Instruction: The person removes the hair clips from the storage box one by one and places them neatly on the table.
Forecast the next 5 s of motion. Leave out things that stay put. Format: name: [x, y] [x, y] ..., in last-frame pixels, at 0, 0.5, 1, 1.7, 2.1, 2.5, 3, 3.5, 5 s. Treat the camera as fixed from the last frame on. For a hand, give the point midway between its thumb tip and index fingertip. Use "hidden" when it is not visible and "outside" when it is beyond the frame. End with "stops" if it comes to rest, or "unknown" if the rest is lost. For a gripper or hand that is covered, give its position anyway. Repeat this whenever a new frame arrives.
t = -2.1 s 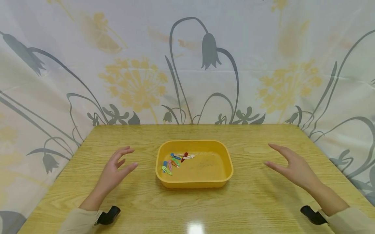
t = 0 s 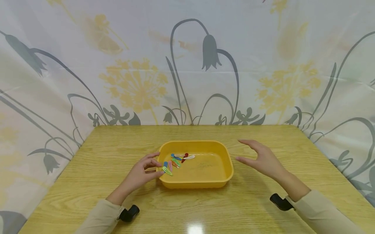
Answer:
right hand: [238, 149] [231, 146] [222, 143] [212, 142] [203, 142] [194, 143] [184, 147] [179, 153] [182, 163]

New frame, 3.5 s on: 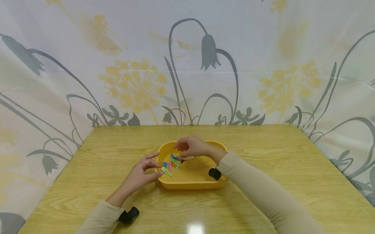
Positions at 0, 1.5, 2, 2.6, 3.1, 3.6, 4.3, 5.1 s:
green hair clip: [175, 162] [179, 164] [179, 164] [178, 157] [177, 152] [180, 148] [196, 146] [211, 144]
right hand: [178, 153] [182, 164] [182, 164] [179, 158] [178, 152] [181, 149] [196, 146] [211, 144]

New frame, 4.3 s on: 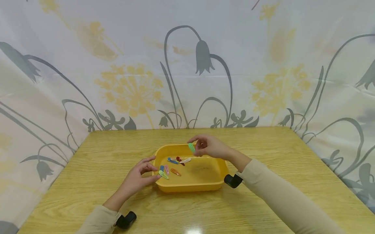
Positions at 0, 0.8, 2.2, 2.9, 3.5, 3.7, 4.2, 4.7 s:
green hair clip: [192, 148] [206, 146] [230, 147] [232, 151] [235, 154] [235, 154] [234, 156] [234, 157]
right hand: [192, 148] [206, 146] [230, 144] [234, 149] [236, 152] [236, 152] [235, 154] [238, 148]

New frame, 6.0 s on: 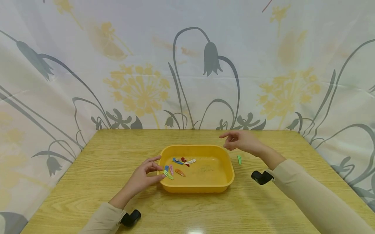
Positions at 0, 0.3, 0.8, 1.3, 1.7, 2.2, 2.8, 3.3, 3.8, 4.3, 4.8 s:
orange hair clip: [180, 172] [180, 172] [180, 172] [180, 172] [180, 172] [180, 172] [181, 170] [185, 169] [186, 161] [189, 156] [198, 151]
right hand: [222, 141] [215, 142] [202, 146] [191, 154] [185, 161] [183, 168] [183, 170] [187, 168] [188, 160] [191, 156] [199, 152]

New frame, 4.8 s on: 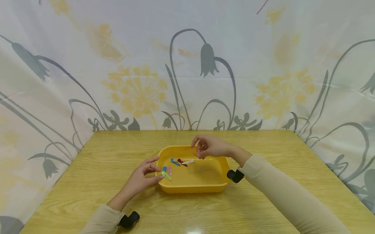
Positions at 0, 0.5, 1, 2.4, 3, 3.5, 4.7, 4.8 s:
orange hair clip: [195, 151] [208, 149] [223, 148] [242, 151] [243, 157] [242, 159] stops
right hand: [196, 152] [209, 148] [224, 148] [242, 149] [243, 155] [243, 156] [240, 145] [238, 145]

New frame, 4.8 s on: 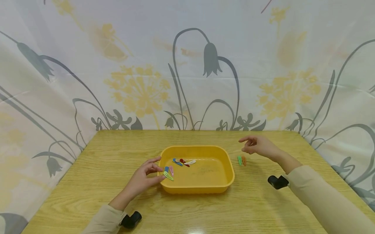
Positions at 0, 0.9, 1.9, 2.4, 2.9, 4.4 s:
right hand: [241, 146] [218, 146] [200, 149] [193, 155] [190, 163] [189, 164]

